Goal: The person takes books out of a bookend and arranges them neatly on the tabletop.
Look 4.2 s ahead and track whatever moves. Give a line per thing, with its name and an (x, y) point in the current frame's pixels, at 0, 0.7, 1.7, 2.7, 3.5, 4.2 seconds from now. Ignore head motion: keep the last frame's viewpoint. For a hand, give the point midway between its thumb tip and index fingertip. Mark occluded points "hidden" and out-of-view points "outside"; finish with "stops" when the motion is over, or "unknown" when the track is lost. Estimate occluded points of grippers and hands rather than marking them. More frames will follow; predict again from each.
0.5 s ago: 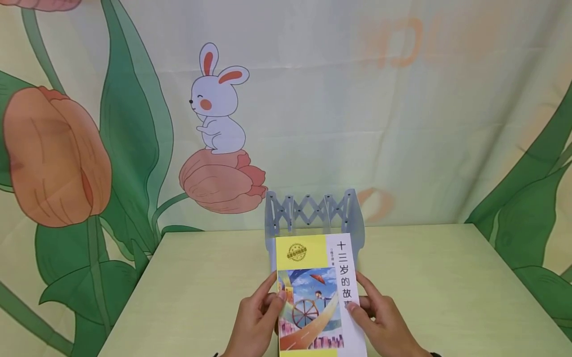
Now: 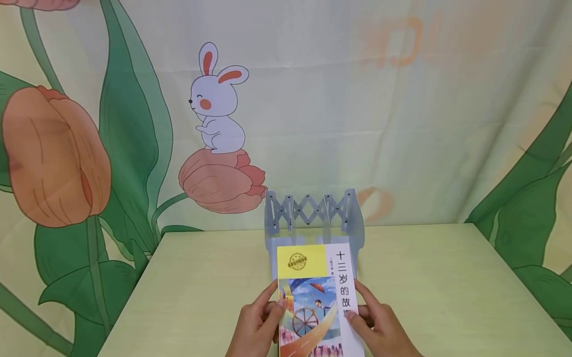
yellow and white illustrated book: (317, 307) (317, 317) (317, 328) (317, 332) (317, 335) hidden
left hand: (278, 277) (279, 286) (280, 297) (280, 304) (280, 307) unknown
right hand: (334, 280) (331, 290) (330, 303) (329, 310) (328, 313) unknown

